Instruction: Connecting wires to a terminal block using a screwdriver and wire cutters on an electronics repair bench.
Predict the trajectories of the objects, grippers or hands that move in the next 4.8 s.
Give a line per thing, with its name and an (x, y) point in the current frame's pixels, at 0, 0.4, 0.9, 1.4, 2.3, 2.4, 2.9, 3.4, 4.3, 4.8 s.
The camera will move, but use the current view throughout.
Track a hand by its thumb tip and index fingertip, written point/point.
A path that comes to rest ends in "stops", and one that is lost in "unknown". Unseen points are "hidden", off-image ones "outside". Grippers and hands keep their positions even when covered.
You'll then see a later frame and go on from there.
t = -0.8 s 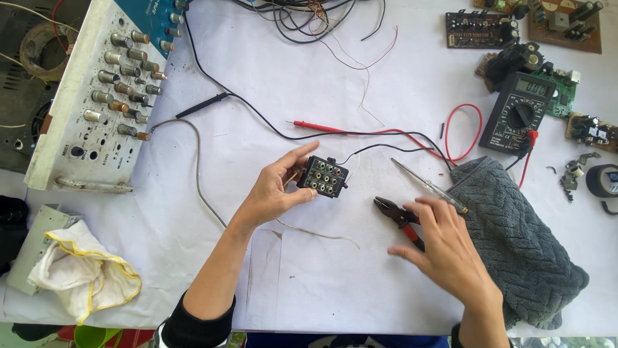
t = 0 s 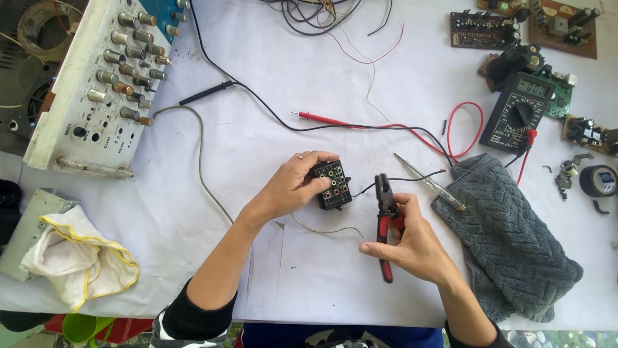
black terminal block with attached wires: (331, 185) (333, 187) (331, 185) (333, 188) (335, 180) (335, 181) (340, 183) (345, 178) (345, 182) (341, 174)
red and black pliers: (387, 217) (381, 210) (401, 227) (385, 215) (390, 228) (387, 228) (386, 226) (389, 227) (389, 230) (405, 231)
left hand: (325, 181)/(338, 159) (338, 195)/(343, 163) (335, 194)/(338, 161) (338, 197)/(347, 170) (338, 187)/(348, 168) (339, 187)/(349, 172) (338, 191)/(345, 190) (339, 188)/(334, 199) (351, 192)/(332, 192) (341, 185)/(317, 166)
right hand: (363, 250)/(386, 208) (378, 230)/(381, 197) (398, 231)/(391, 234) (382, 237)/(396, 234) (396, 252)/(375, 231) (391, 253)/(372, 234) (393, 247)/(376, 237) (399, 243)/(378, 233) (393, 241)/(388, 245) (407, 243)/(404, 249)

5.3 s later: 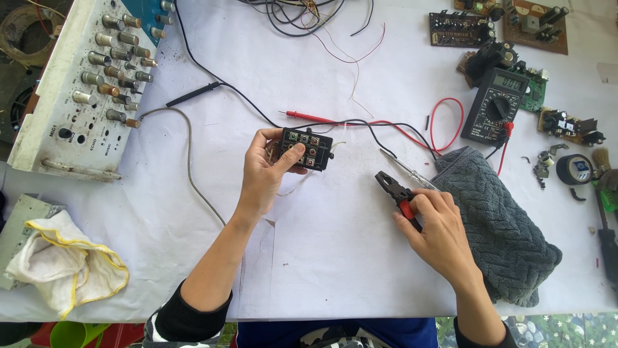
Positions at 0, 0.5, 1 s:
black terminal block with attached wires: (306, 150) (298, 147) (279, 150)
left hand: (302, 145)/(289, 135) (296, 144)/(283, 131) (266, 144)/(272, 133)
right hand: (397, 218)/(411, 216) (389, 217)/(405, 210) (263, 287)/(262, 278)

